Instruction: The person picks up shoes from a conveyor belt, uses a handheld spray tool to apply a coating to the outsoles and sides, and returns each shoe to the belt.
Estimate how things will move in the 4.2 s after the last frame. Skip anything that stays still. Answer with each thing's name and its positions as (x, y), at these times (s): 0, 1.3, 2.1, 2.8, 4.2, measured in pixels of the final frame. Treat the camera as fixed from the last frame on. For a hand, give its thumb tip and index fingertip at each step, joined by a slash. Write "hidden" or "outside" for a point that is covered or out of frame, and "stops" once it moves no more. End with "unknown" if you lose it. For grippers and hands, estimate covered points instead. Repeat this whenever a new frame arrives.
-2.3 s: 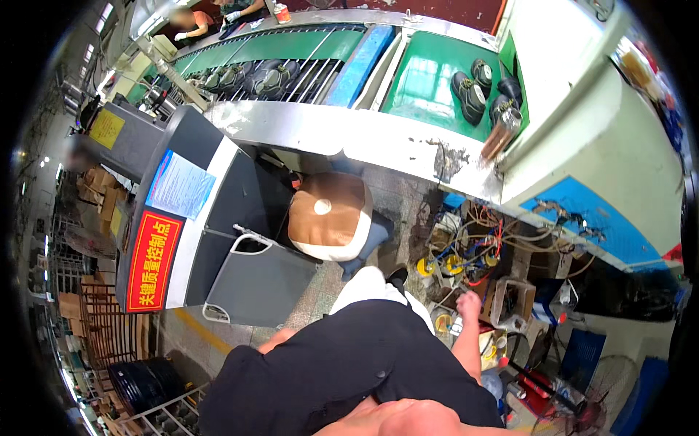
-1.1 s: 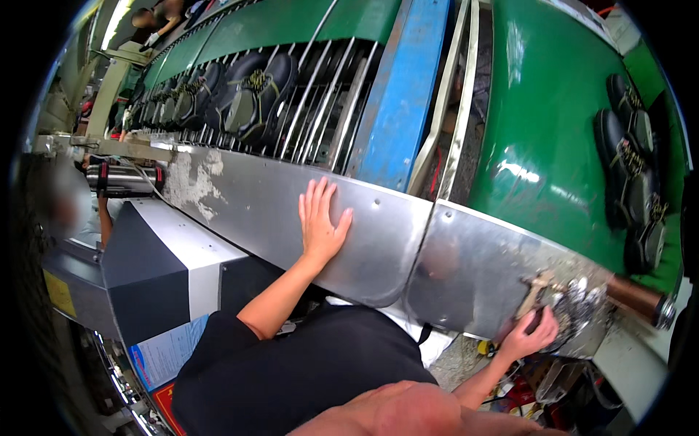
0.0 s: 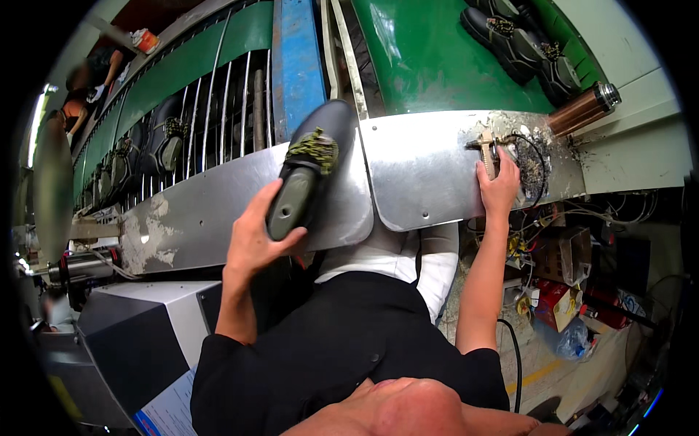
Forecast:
metal spray gun with hose: (487, 153) (402, 146) (380, 196) (359, 181) (415, 231)
black shoe with yellow laces: (309, 169) (336, 137) (309, 134) (278, 163) (312, 198)
left hand: (294, 227)/(275, 178) (330, 93)/(325, 50) (267, 64)/(283, 42) (205, 171)/(216, 166) (358, 197)/(402, 226)
right hand: (481, 166)/(499, 150) (383, 151)/(392, 112) (372, 193)/(379, 172) (362, 175)/(363, 166) (403, 220)/(403, 208)

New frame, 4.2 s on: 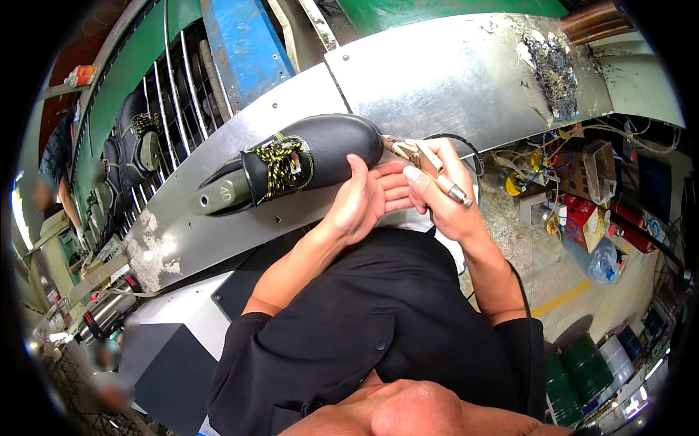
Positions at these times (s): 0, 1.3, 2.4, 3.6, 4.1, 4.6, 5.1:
metal spray gun with hose: (428, 169) (517, 100) (538, 120) (522, 118) (350, 112) (367, 143) (383, 155)
black shoe with yellow laces: (293, 163) (285, 81) outside stops
black shoe with yellow laces: (139, 140) (139, 140) (129, 142) (271, 139) (267, 127) (260, 115) (263, 128)
left hand: (347, 151)/(411, 170) (226, 115)/(230, 100) (150, 96)/(124, 107) (188, 134)/(159, 70) (224, 67)/(214, 21) (182, 60)/(197, 24) (158, 113)/(176, 91)
right hand: (409, 171)/(408, 153) (508, 95)/(517, 84) (528, 104)/(537, 87) (511, 115)/(516, 96) (329, 124)/(311, 60) (347, 149)/(347, 117) (369, 163)/(364, 137)

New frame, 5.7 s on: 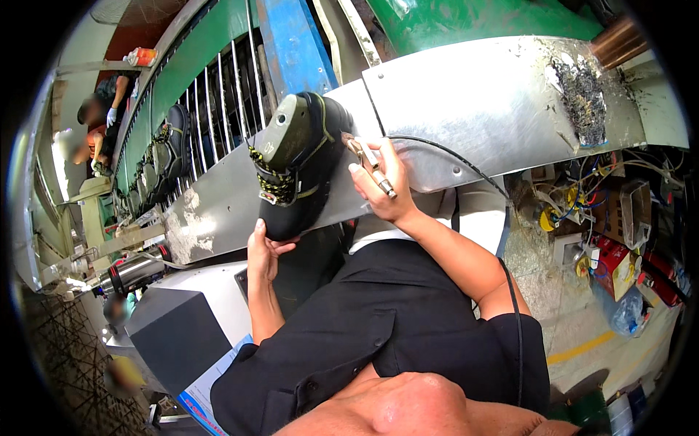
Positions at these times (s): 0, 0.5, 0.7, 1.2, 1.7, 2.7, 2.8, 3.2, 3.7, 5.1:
metal spray gun with hose: (370, 166) (389, 182) (411, 193) (442, 184) (417, 217) (548, 128) (547, 127) (548, 129) (556, 137) (551, 129)
black shoe with yellow laces: (299, 163) (320, 153) (325, 152) (331, 171) (326, 171) (302, 101) (322, 40) outside outside outside
left hand: (260, 218)/(281, 218) (306, 211)/(346, 215) (327, 206)/(375, 217) (383, 159)/(444, 176) (328, 272)/(360, 212) (251, 142)/(249, 109) (280, 61)/(269, 34) outside (228, 124)/(203, 129) (282, 121)/(285, 96)
right hand: (355, 167)/(358, 147) (373, 186)/(373, 164) (394, 200)/(392, 179) (422, 185)/(426, 165) (406, 216)/(418, 189) (532, 126)/(538, 114) (535, 123)/(545, 111) (536, 124)/(545, 110) (545, 123)/(556, 107) (541, 122)/(552, 108)

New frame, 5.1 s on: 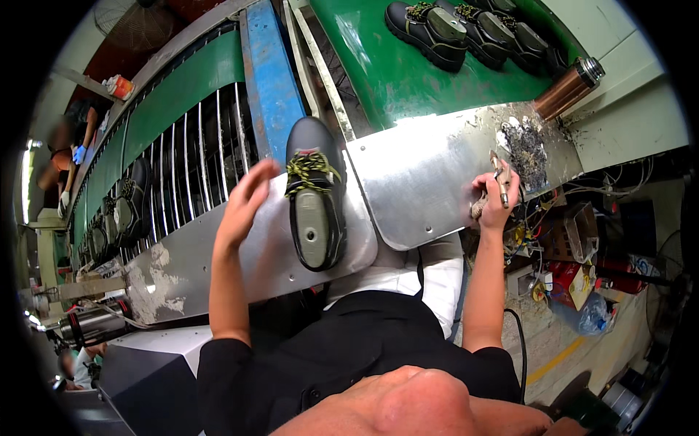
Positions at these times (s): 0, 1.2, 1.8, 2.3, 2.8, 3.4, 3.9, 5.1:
metal spray gun with hose: (499, 181) (394, 202) (377, 226) (370, 228) (348, 214) (347, 244) (391, 246) (415, 220)
black shoe with yellow laces: (315, 194) (317, 198) (297, 189) (273, 192) (261, 222) (279, 223) (282, 235) (279, 238)
left hand: (269, 186)/(268, 161) (294, 156)/(287, 98) (246, 132)/(261, 88) (192, 159)/(209, 138) (213, 264)/(223, 259) (270, 277)/(307, 276) (320, 254)/(368, 265) (241, 278)/(221, 247)
right hand: (491, 177)/(499, 163) (374, 211)/(378, 165) (362, 230)/(369, 203) (361, 234)/(359, 213) (336, 218)/(337, 202) (337, 252)/(332, 235) (378, 254)/(372, 239) (405, 224)/(402, 206)

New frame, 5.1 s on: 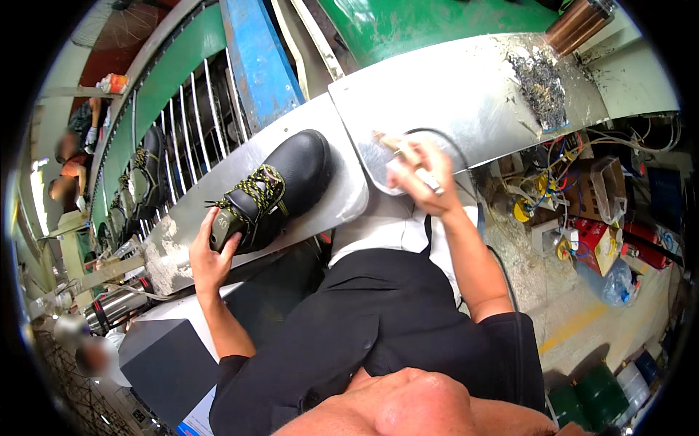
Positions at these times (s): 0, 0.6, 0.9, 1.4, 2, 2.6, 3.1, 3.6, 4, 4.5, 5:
metal spray gun with hose: (411, 161) (515, 115) (519, 114) (528, 119) (539, 122) (525, 117) (528, 120) (528, 117) (499, 147) (290, 122) (323, 152)
black shoe with yellow laces: (271, 192) (295, 66) outside outside stops
black shoe with yellow laces: (147, 174) (147, 174) (147, 174) (147, 174) (156, 163) (191, 122) (283, 135) (251, 178) (257, 161) (247, 150) (241, 151)
left hand: (234, 236)/(212, 207) (259, 86)/(266, 80) outside (219, 124)/(205, 117) (162, 168)/(150, 182) (162, 162)/(170, 145) (237, 109)/(249, 100) (212, 131)/(213, 72) (229, 123)/(215, 65) (211, 105)/(209, 59) (190, 109)/(208, 59)
right hand: (399, 167)/(395, 147) (507, 108)/(516, 95) (510, 107)/(519, 96) (517, 108)/(525, 96) (531, 109)/(541, 100) (517, 103)/(527, 93) (517, 110)/(526, 97) (520, 106)/(529, 96) (491, 135)/(498, 119) (274, 139)/(261, 93) (306, 162)/(305, 124)

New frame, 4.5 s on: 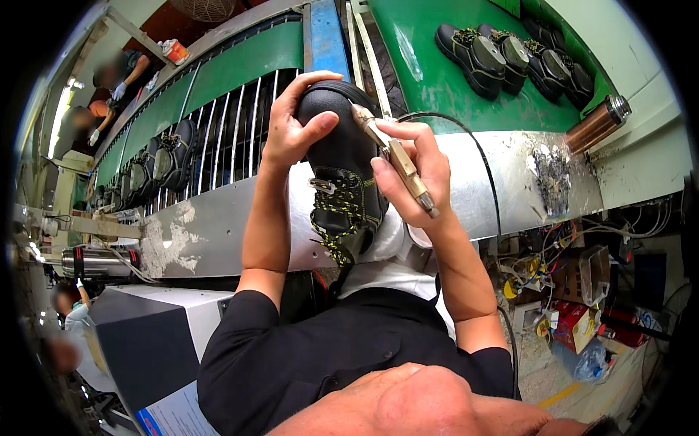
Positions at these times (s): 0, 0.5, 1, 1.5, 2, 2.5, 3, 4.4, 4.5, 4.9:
metal spray gun with hose: (398, 161) (396, 194) (380, 227) (389, 219) (364, 213) (365, 220) (378, 229) (376, 214) (377, 218) (411, 247)
black shoe with yellow laces: (342, 169) (332, 167) (313, 168) (295, 188) (288, 219) (303, 215) (311, 212) (308, 213) (308, 214) (309, 230)
left hand: (338, 118)/(336, 78) (314, 111)/(328, 77) (272, 105)/(289, 78) (223, 160)/(237, 155) (244, 259)/(257, 259) (275, 263)/(297, 265) (299, 261)/(330, 270) (301, 262)/(336, 274) (303, 262)/(338, 275) (343, 249)/(383, 268)
right hand: (379, 169)/(384, 129) (378, 198)/(389, 167) (369, 231)/(372, 207) (379, 222)/(379, 204) (353, 213)/(359, 196) (354, 221)/(358, 201) (366, 230)/(363, 215) (365, 219)/(355, 203) (368, 224)/(358, 208) (402, 255)/(392, 238)

